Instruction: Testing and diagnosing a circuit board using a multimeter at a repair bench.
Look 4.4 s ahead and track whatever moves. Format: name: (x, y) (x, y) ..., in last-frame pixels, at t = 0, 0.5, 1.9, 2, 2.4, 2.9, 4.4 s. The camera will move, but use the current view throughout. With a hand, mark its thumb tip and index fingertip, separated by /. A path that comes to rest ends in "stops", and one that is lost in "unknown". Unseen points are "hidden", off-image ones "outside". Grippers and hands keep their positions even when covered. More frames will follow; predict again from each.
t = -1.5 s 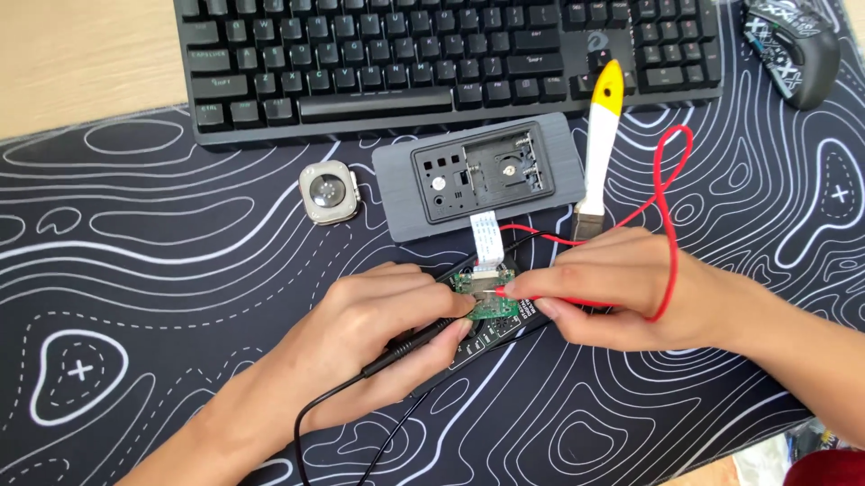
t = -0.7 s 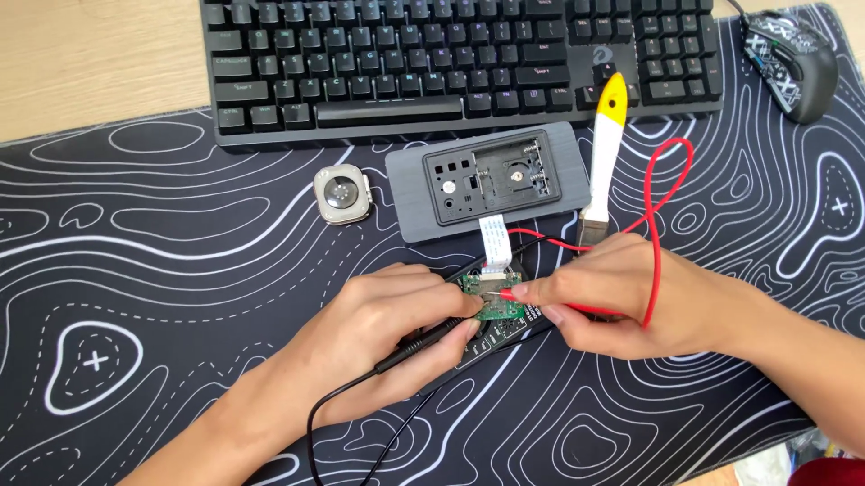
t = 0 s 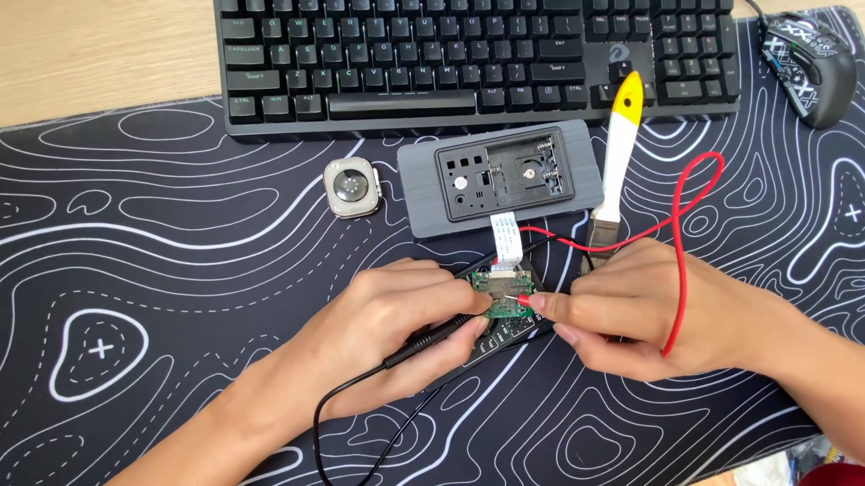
red multimeter probe: (584, 320) (597, 311) (847, 179) hidden hidden hidden hidden
black patterned computer mouse: (808, 69) (808, 69) (808, 69) (808, 69) (832, 65) (824, 61) (809, 60)
left hand: (486, 323)/(474, 337) (486, 322)/(483, 330) (478, 335)/(486, 325) (480, 335)/(486, 325) (483, 333)/(488, 321) (483, 332)/(488, 322) (480, 332)/(480, 326)
right hand: (560, 322)/(531, 309) (582, 316)/(545, 299) (781, 118)/(795, 147) (798, 120)/(808, 143) (780, 86)/(812, 9) (777, 85)/(811, 15) (777, 80)/outside

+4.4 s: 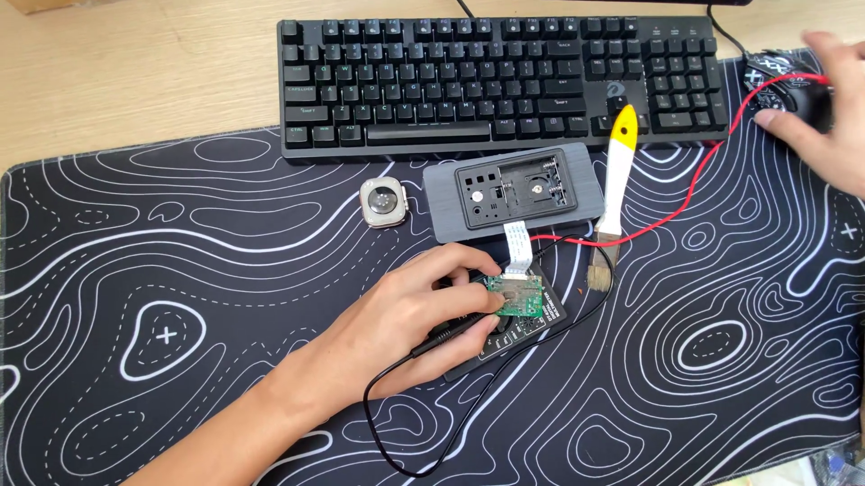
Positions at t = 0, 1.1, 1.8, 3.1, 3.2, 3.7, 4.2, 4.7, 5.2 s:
black multimeter probe: (447, 333) (444, 330) (441, 333) (443, 333) (444, 334) (450, 334) (450, 318) (444, 313) (452, 319)
left hand: (492, 322)/(492, 319) (491, 314)/(488, 317) (488, 317)/(484, 321) (490, 313)/(489, 320) (491, 312)/(484, 322) (496, 314)/(500, 313) (493, 316)/(510, 300) (486, 313)/(503, 304) (494, 317)/(508, 300)
right hand: (767, 110)/(806, 35) (590, 335)/(567, 314) (563, 324)/(538, 305) (569, 318)/(543, 295) (573, 312)/(547, 290) stops

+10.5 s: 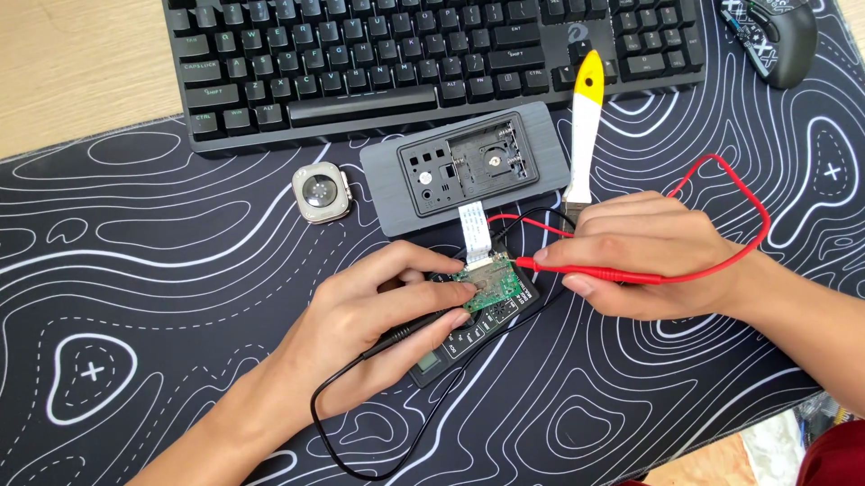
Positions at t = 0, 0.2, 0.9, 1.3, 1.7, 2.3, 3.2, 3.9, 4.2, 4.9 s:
red multimeter probe: (588, 271) (582, 264) (555, 235) (561, 277) (589, 262) (576, 225) (557, 242) (579, 260) (595, 247) (790, 365)
black multimeter probe: (408, 329) (407, 330) (407, 336) (402, 336) (389, 343) (396, 353) (407, 369) (411, 382) stops
green circuit board with ribbon cable: (489, 283) (489, 282) (490, 290) (488, 291) (483, 291) (503, 280) (500, 303) (496, 302) stops
left hand: (459, 320)/(473, 295) (459, 321)/(473, 296) (460, 318)/(473, 298) (453, 318)/(466, 303) (447, 330)/(456, 310) (483, 405)/(476, 426) (485, 385)/(472, 364) (472, 326)/(466, 314) (471, 328)/(465, 317) (474, 333)/(466, 322)
right hand: (569, 282)/(538, 261) (559, 275)/(535, 253) (514, 262)/(517, 257) (520, 282)/(524, 272) (553, 274)/(531, 257) (533, 307)/(533, 258) (540, 325)/(517, 278) (567, 286)/(570, 275) (583, 282)/(580, 284) (773, 329)/(843, 357)

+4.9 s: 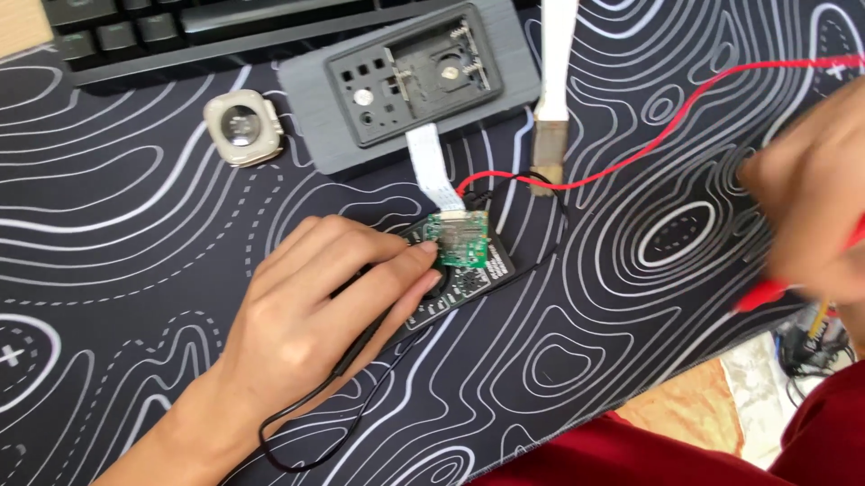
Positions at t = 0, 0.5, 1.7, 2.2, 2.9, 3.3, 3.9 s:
red multimeter probe: (791, 277) (666, 96) (573, 219) (573, 222) (572, 227) (565, 225) (561, 228)
black multimeter probe: (365, 337) (371, 340) (383, 332) (376, 322) (374, 325) (373, 313) (371, 310)
left hand: (436, 272)/(426, 260) (444, 279)/(438, 265) (453, 281)/(454, 261) (444, 280)/(451, 254) stops
right hand: (777, 237)/(850, 263) (651, 149)/(626, 156) (548, 222)/(520, 221) (552, 229)/(520, 226) (553, 236)/(517, 234) stops

